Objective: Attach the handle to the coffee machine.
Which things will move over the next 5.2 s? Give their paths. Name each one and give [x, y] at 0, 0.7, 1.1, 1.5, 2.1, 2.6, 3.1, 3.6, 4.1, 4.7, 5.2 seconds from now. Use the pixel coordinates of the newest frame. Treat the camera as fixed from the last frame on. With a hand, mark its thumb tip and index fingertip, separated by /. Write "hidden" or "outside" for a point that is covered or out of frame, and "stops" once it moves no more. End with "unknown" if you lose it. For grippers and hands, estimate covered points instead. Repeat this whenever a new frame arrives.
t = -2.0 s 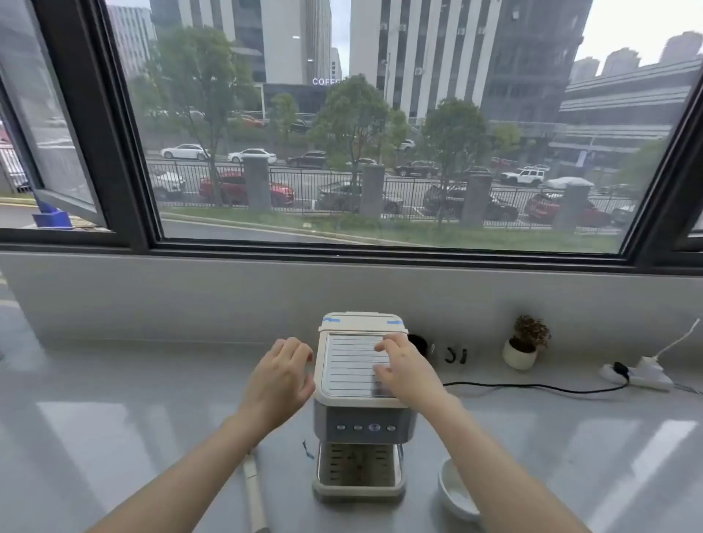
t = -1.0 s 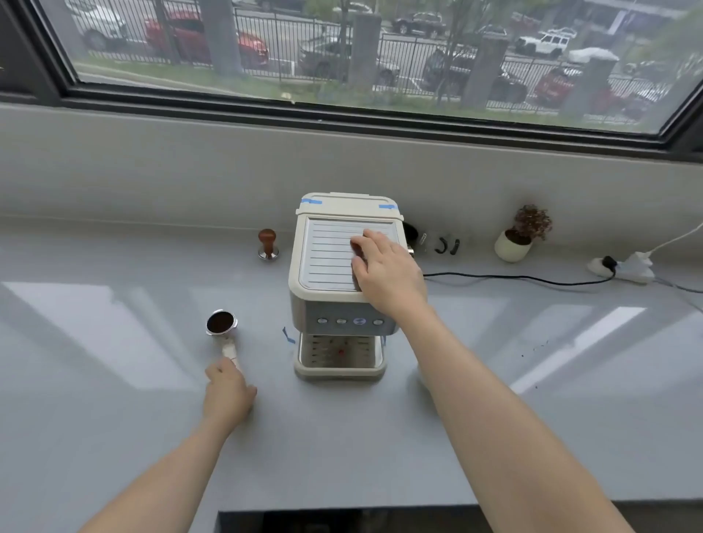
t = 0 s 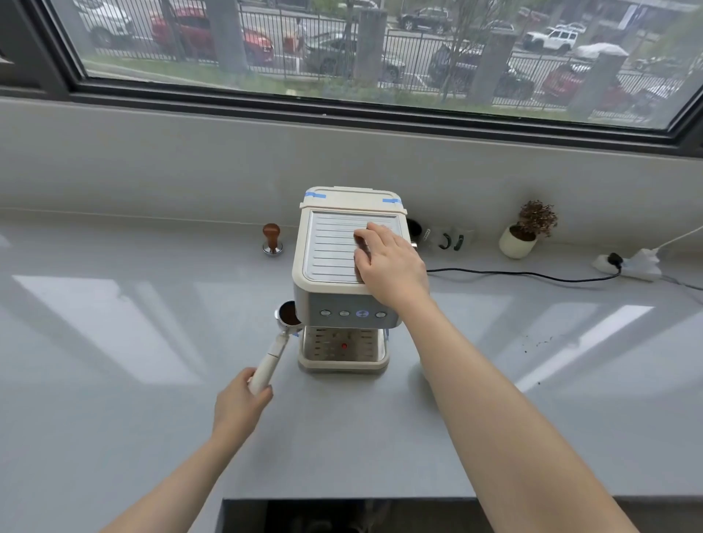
portafilter with cream handle: [274, 355] [303, 345] [297, 336] [289, 325] [296, 336] [288, 320] [288, 321] [304, 341] [321, 346] [329, 344] [335, 346]
left hand: [267, 389]/[264, 379] [302, 362]/[308, 350] [292, 354]/[300, 344] [285, 341]/[295, 330] [291, 356]/[299, 349] [286, 336]/[294, 322] [286, 337]/[294, 325] [302, 361]/[309, 345] [320, 371]/[319, 364] [338, 360]/[328, 365] [346, 360]/[341, 366]

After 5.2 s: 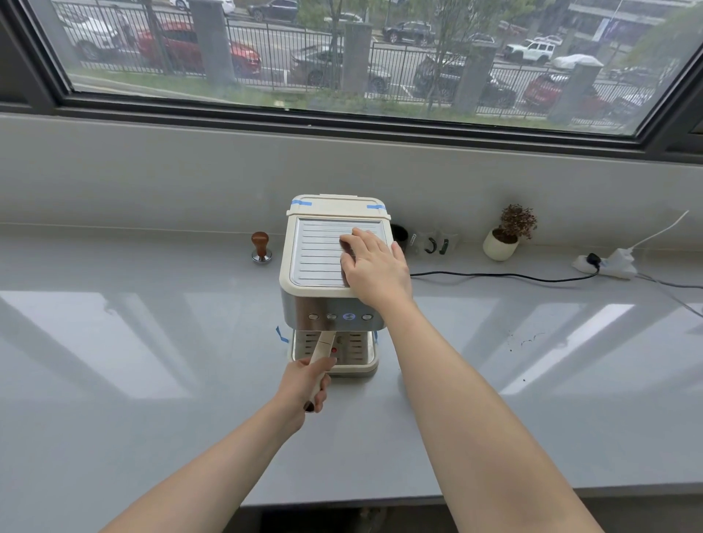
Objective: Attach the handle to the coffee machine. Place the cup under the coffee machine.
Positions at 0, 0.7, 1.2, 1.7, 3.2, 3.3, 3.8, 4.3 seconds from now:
white cup: hidden hidden hidden hidden [431, 363] [431, 363] [432, 364] [361, 346]
left hand: [334, 363]/[330, 369] [333, 366]/[328, 373] [339, 367]/[330, 377] [338, 370]/[330, 377] [300, 279]/[303, 259] stops
right hand: [350, 250]/[343, 236] [348, 249]/[344, 234] [349, 248]/[344, 234] [349, 248]/[344, 233] [448, 357]/[458, 344] [444, 375]/[457, 367] [438, 381]/[436, 396] [380, 343]/[389, 353]

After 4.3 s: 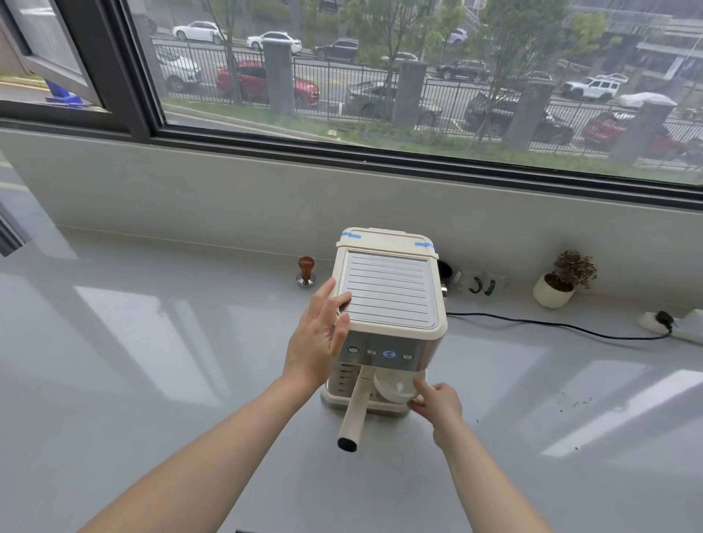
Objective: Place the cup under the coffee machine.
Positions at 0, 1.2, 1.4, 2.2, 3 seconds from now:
white cup: [397, 384] [372, 377] stops
right hand: [416, 383]/[425, 395] [397, 365]/[406, 363] [398, 368]/[426, 334] [384, 354]/[426, 318] [399, 360]/[427, 317]

